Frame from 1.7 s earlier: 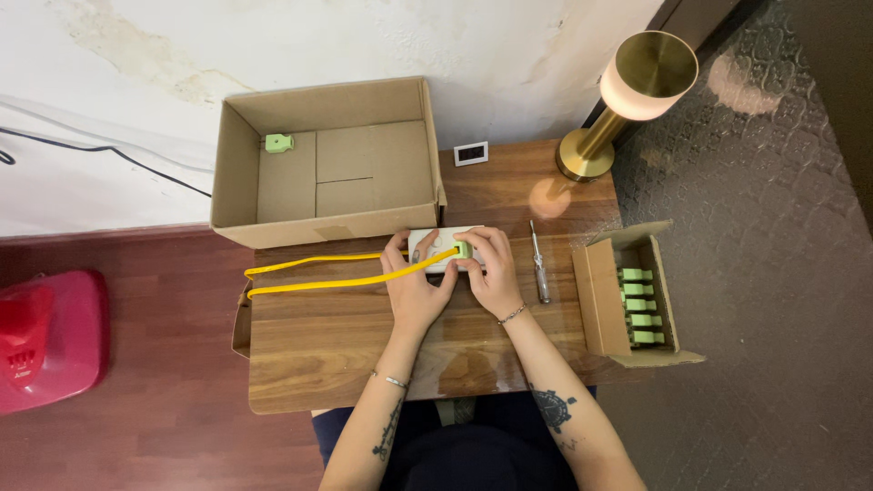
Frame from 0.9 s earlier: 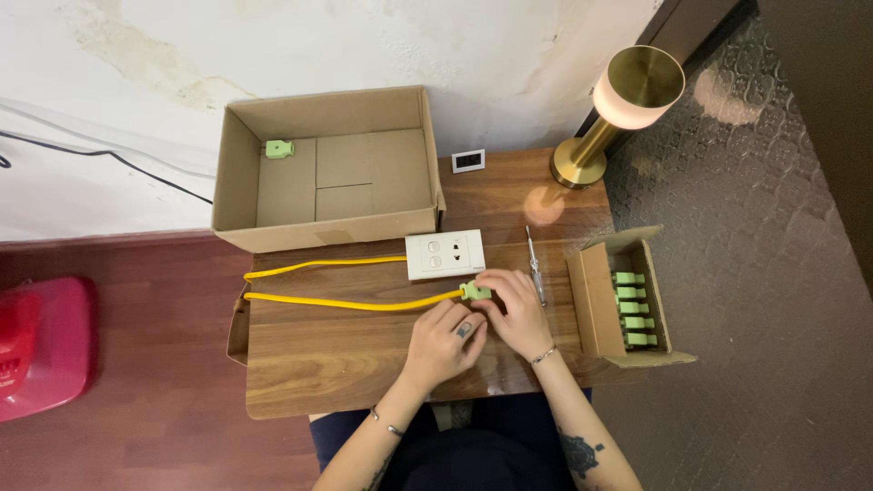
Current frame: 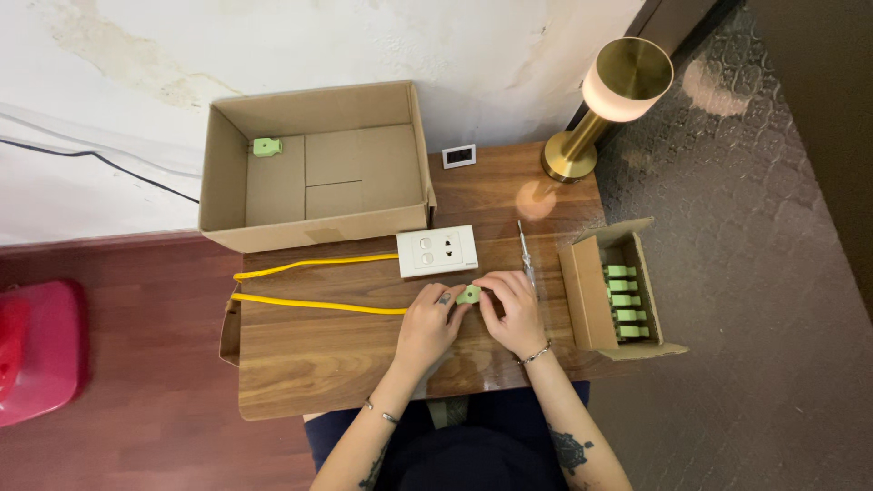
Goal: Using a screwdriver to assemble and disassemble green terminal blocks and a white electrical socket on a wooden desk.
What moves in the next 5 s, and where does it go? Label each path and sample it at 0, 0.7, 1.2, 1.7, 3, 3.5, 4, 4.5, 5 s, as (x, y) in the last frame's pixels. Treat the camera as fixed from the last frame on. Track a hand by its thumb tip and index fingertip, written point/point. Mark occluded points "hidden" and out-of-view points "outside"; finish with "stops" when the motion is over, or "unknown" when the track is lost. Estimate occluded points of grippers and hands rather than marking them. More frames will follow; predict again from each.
clear-handled screwdriver: (525, 259) (526, 261) (520, 268) (504, 275) (493, 276) (488, 274) (484, 275) (478, 272) (483, 281)
right hand: (478, 292)/(470, 283) (517, 274)/(532, 263) (516, 276)/(527, 276) (497, 271)/(502, 269) (475, 273)/(492, 270) (468, 273)/(484, 266) (462, 274)/(479, 270) (458, 273)/(471, 269) (475, 283)/(463, 272)

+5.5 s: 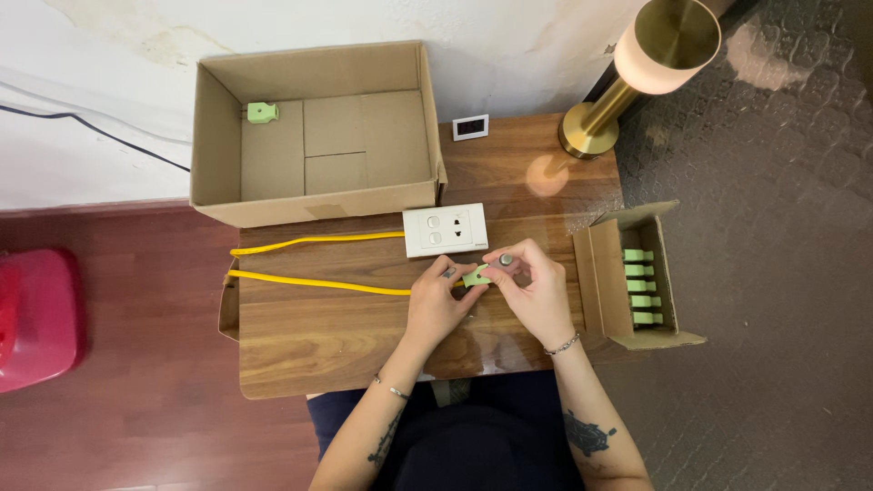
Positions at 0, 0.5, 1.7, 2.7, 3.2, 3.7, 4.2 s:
right hand: (479, 268)/(494, 262) (481, 259)/(505, 257) (480, 261)/(471, 238) (472, 271)/(479, 258) (491, 260)/(475, 236) (473, 272)/(478, 261) (470, 274)/(476, 251)

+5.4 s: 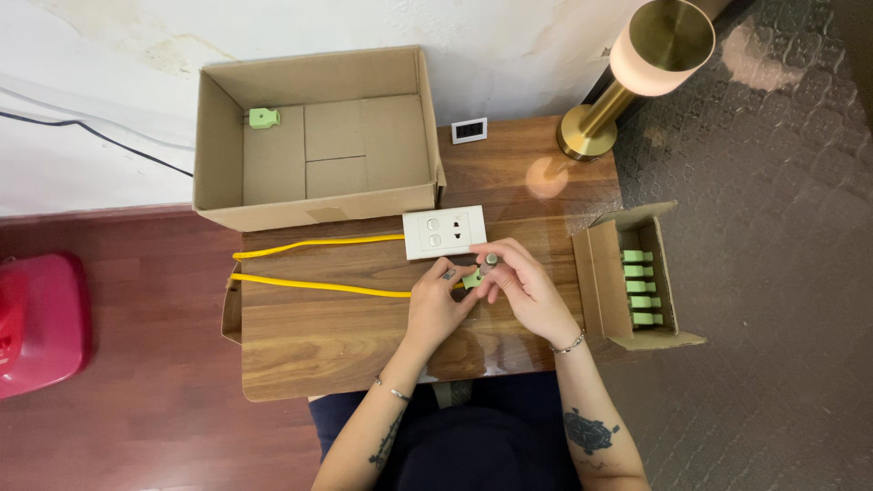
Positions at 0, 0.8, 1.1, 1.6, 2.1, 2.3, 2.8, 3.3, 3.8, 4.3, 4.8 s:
clear-handled screwdriver: (488, 263) (490, 262) (493, 270) (490, 263) (490, 267) (490, 262) (493, 268) (492, 263) (492, 262) (537, 245) (530, 232)
right hand: (488, 264)/(468, 249) (490, 264)/(473, 251) (471, 278)/(479, 260) (492, 263)/(472, 250) (480, 273)/(477, 262) (491, 264)/(469, 251) (477, 274)/(480, 261) (479, 272)/(476, 252) (479, 267)/(478, 253) (529, 245)/(536, 249) (526, 251)/(528, 249)

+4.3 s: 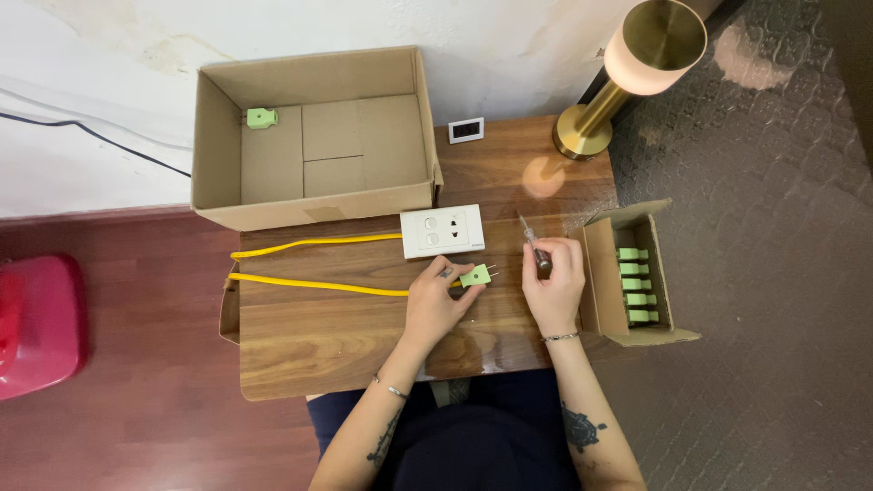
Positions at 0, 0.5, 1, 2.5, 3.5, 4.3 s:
green plug cover: hidden hidden hidden (476, 286) (493, 265) (486, 268)
left hand: (478, 284)/(469, 266) (476, 285)/(469, 267) (473, 290)/(469, 266) (446, 297)/(452, 288) stops
right hand: (525, 243)/(532, 247) (522, 249)/(524, 247) (494, 269)/(487, 261) (475, 294)/(477, 278) (493, 274)/(496, 256) (493, 275)/(491, 275)

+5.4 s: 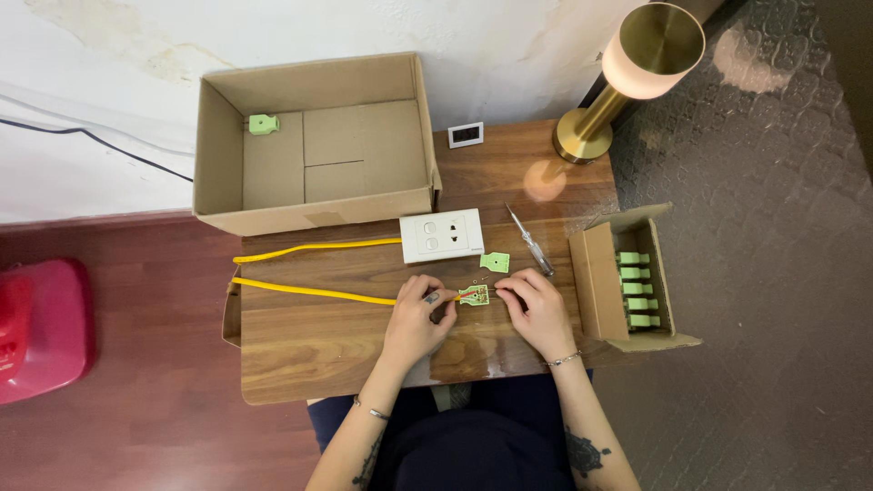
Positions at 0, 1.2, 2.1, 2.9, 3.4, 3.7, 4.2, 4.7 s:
left hand: (445, 304)/(451, 297) (445, 303)/(451, 297) (445, 302)/(451, 296) (445, 303)/(453, 297) (442, 303)/(450, 295) (438, 303)/(445, 297) (438, 280)/(441, 282) (428, 274)/(432, 273)
right hand: (495, 288)/(493, 287) (506, 279)/(503, 277) (491, 301)/(492, 299) (494, 292)/(494, 287) (480, 301)/(482, 284) stops

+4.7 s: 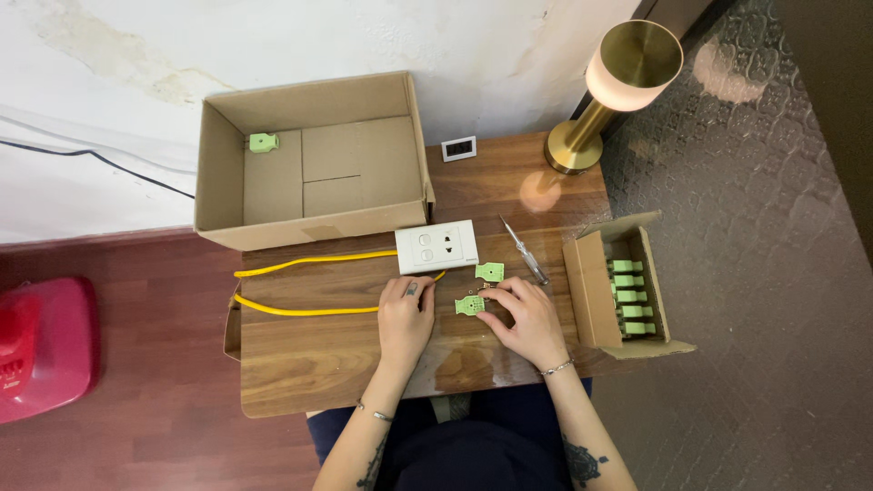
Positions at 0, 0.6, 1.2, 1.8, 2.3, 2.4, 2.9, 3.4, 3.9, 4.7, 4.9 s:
left hand: (423, 284)/(427, 283) (464, 308)/(459, 292) stops
right hand: (476, 312)/(478, 295) (476, 312)/(478, 294) (490, 297)/(490, 296) (489, 299)/(488, 299) (489, 299)/(486, 299) (486, 302)/(483, 302) (482, 304)/(480, 304) (495, 290)/(492, 288) (493, 293)/(492, 292) (487, 294)/(484, 292) (496, 289)/(490, 282)

